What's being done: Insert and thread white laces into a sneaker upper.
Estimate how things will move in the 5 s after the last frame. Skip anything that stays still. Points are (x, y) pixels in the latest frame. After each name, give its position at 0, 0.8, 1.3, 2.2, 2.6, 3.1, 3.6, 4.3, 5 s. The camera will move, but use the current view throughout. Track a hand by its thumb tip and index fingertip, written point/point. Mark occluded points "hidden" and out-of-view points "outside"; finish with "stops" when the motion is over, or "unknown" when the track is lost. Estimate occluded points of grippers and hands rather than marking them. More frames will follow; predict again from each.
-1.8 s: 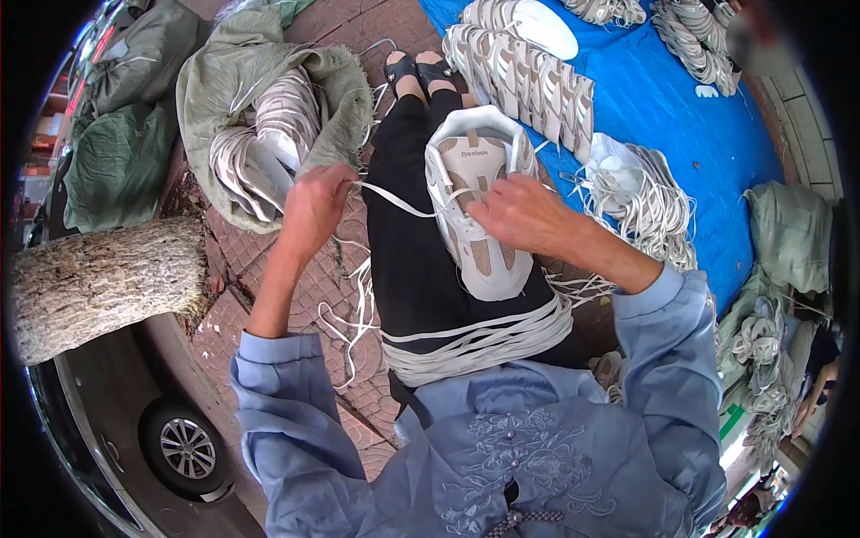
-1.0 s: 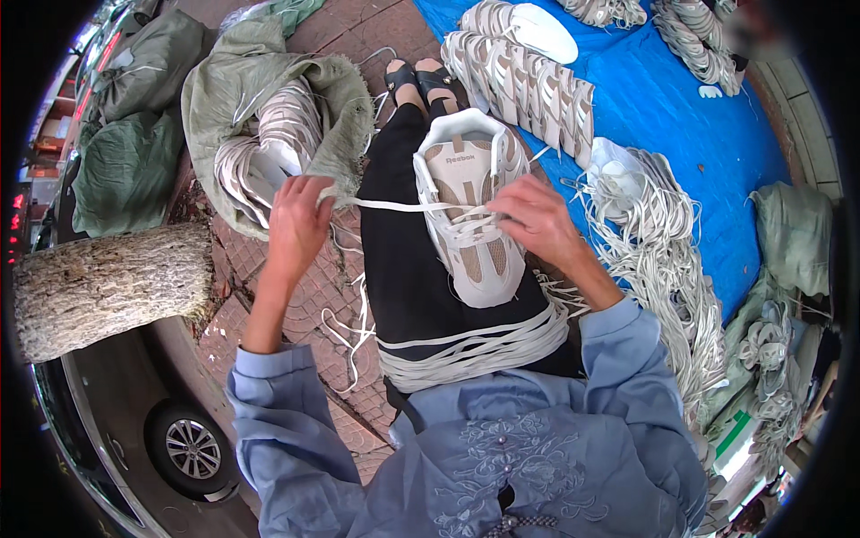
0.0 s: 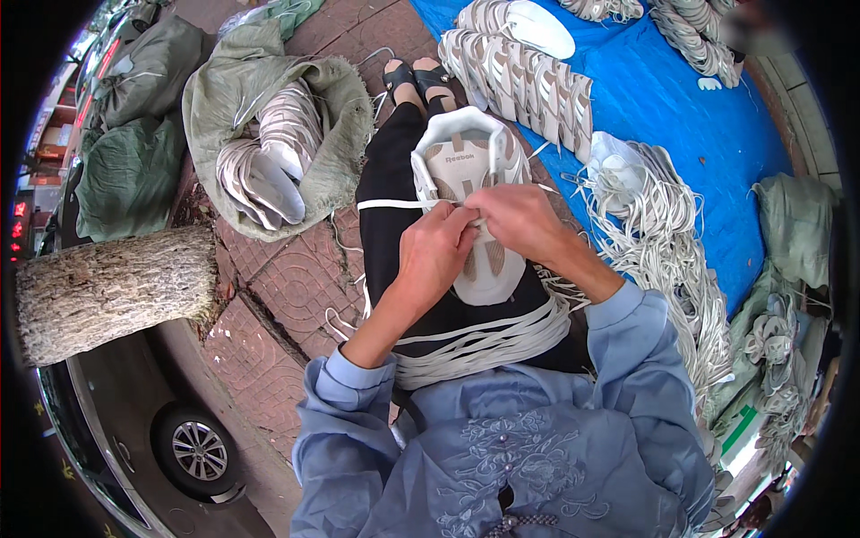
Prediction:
white flat shoelace: (470, 215) (468, 223) (463, 225) (475, 229) (472, 235) (479, 232) (475, 226) (469, 228) (470, 218)
left hand: (471, 232)/(472, 222) (467, 241)/(469, 228) (453, 247)/(456, 237) (467, 244)/(466, 243) (467, 244)/(471, 242) (475, 247)/(480, 237) (441, 220)/(447, 205) (382, 212)/(381, 211) (242, 171)/(253, 155)
right hand: (491, 216)/(476, 210) (488, 228)/(476, 219) (490, 239)/(473, 207) (505, 238)/(494, 217) (488, 242)/(477, 225) (492, 243)/(488, 229) (505, 239)/(503, 225) (536, 227)/(532, 210) (711, 125)/(704, 106)

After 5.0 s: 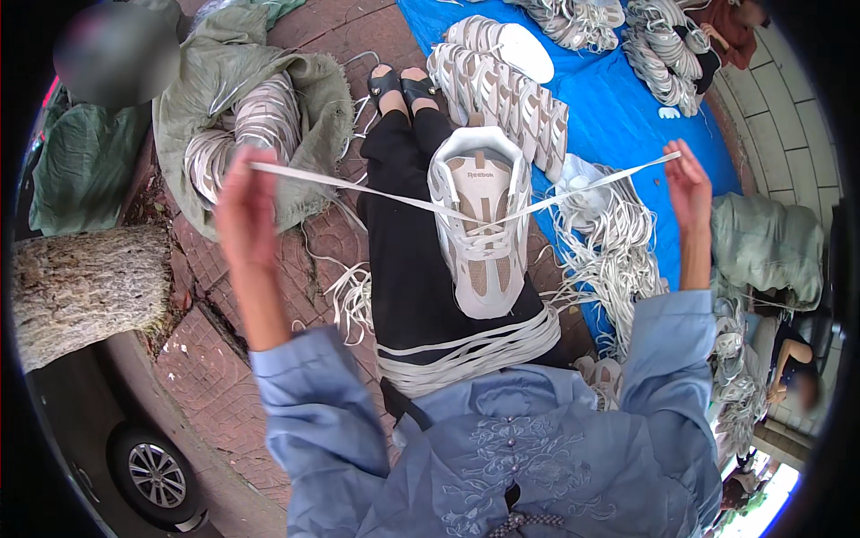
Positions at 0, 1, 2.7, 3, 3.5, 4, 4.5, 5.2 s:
white and beige sneaker upper: (481, 221) (461, 176) (475, 225) (475, 225) (477, 223) (471, 224) (474, 226) (496, 218)
white flat shoelace: (484, 233) (463, 191) (457, 244) (457, 243) (460, 248) (473, 242) (481, 237) (493, 230)
left hand: (234, 167)/(244, 151) (89, 255)/(97, 245) (424, 241)/(427, 236) (427, 243)/(428, 238) (439, 249)/(439, 239) (447, 237)/(443, 235) (476, 217)/(474, 215) (431, 218)/(435, 227)
right hand: (681, 155)/(674, 139) (740, 121)/(733, 114) (465, 249)/(452, 234) (466, 250)/(452, 234) (465, 259)/(457, 246) (496, 237)/(489, 233) (493, 233)/(501, 231) (501, 238)/(506, 227)

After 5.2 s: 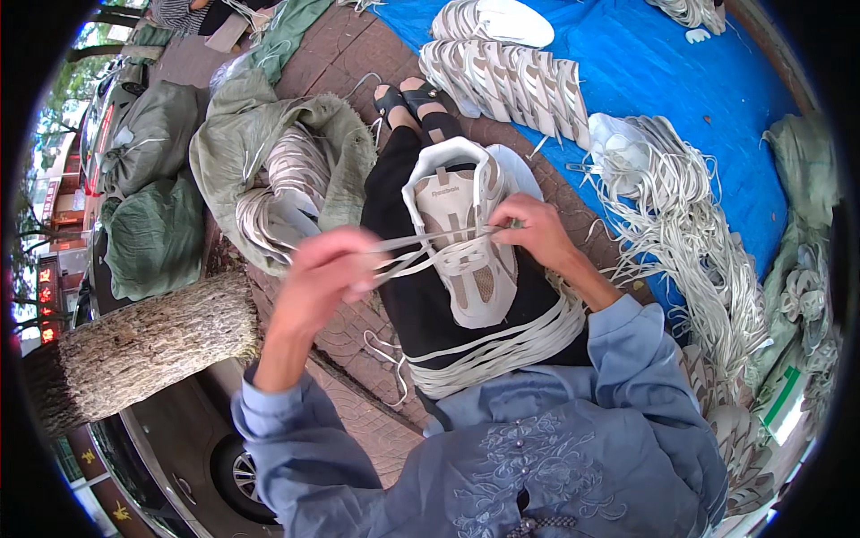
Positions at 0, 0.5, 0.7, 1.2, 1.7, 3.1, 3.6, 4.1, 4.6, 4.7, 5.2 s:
white and beige sneaker upper: (464, 231) (446, 238) (456, 232) (462, 227) (450, 230) (464, 225) (462, 228) stops
white flat shoelace: (462, 243) (440, 254) (441, 249) (459, 241) (456, 245) (468, 238) (462, 241) (463, 235) (453, 239) (455, 238) (468, 237)
left hand: (366, 262)/(373, 268) (251, 235)/(254, 223) (271, 204)/(275, 194) (268, 222)/(273, 224) (431, 278)/(423, 266) (405, 245)/(402, 227) (425, 222)/(421, 215) (282, 251)/(281, 253) (256, 233)/(258, 229) (242, 242)/(245, 232) (440, 241)/(438, 231)
right hand: (495, 240)/(499, 228) (511, 159)/(503, 154) (457, 251)/(458, 237) (513, 152)/(517, 152) (502, 205)/(486, 197) (587, 93)/(575, 87) (498, 229)/(499, 227) (488, 218)/(493, 217) (478, 222)/(463, 215) (476, 219)/(462, 216) (523, 198)/(521, 196)

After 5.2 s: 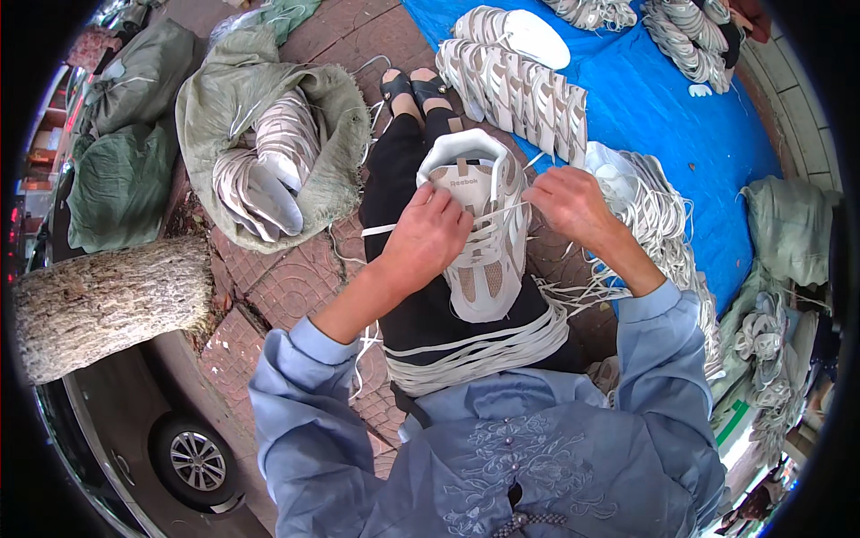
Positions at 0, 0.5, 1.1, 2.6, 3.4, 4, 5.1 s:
white flat shoelace: (482, 231) (482, 230) (479, 228) (471, 222) (481, 234) (474, 223) (459, 235)
left hand: (453, 231)/(454, 220) (452, 220)/(452, 217) (210, 239)/(193, 233) (377, 182)/(363, 198) (192, 228)/(194, 226) (126, 258)/(129, 263) (417, 224)/(418, 222)
right hand: (542, 205)/(541, 203) (554, 204)/(549, 200) (560, 207)/(561, 208) (620, 164)/(605, 141) (723, 131)/(717, 119) (755, 140)/(749, 132) (472, 230)/(464, 226)

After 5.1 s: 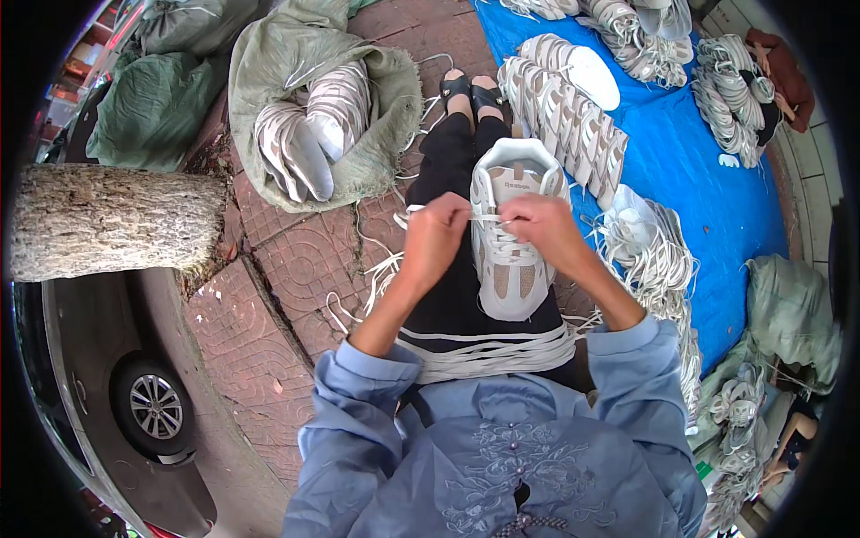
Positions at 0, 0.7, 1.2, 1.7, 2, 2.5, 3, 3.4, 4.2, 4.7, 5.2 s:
white flat shoelace: (500, 229) (499, 238) (507, 240) (513, 238) (514, 238) (515, 241) (515, 239) (493, 241) (501, 229) stops
left hand: (463, 210)/(464, 208) (480, 235)/(481, 229) (474, 226)/(469, 230) (490, 230)/(496, 227) (506, 197)/(500, 191) (514, 214)/(514, 214) (517, 215)/(519, 217) (485, 226)/(487, 230) (452, 161)/(465, 165) (473, 130)/(487, 132) (467, 130)/(480, 129)
right hand: (514, 227)/(507, 221) (503, 244)/(497, 241) (541, 229)/(539, 223) (535, 236)/(537, 235) (534, 227)/(535, 228) (534, 232)/(537, 232) (533, 236)/(535, 235) (523, 237)/(526, 228) (507, 243)/(508, 233) (516, 218)/(517, 215) (514, 222)/(516, 219)

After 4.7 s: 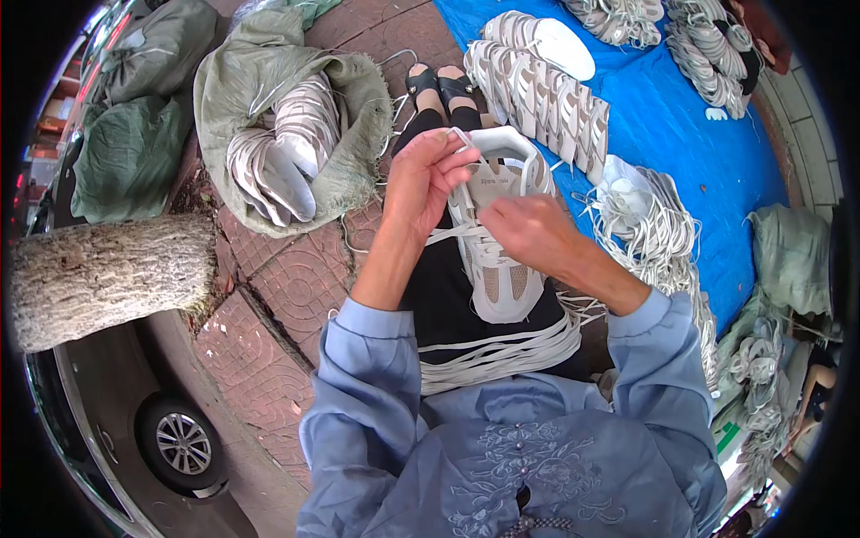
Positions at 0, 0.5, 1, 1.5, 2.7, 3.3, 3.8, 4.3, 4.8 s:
white flat shoelace: (481, 234) (483, 234) (497, 226) (494, 231) (499, 226) (497, 225) (491, 227) stops
left hand: (440, 134)/(455, 133) (434, 134)/(448, 130) (220, 191)/(225, 184) (456, 256)/(463, 231) (462, 218)/(467, 193) (372, 187)/(370, 186) (353, 165)/(354, 161) (474, 173)/(481, 175) (197, 118)/(215, 110)
right hand: (500, 220)/(500, 217) (500, 223)/(501, 220) (692, 100)/(684, 88) (529, 199)/(516, 191) (565, 172)/(563, 164) (535, 223)/(529, 217) (517, 209)/(500, 195) (529, 163)/(518, 148) (570, 147)/(557, 131)

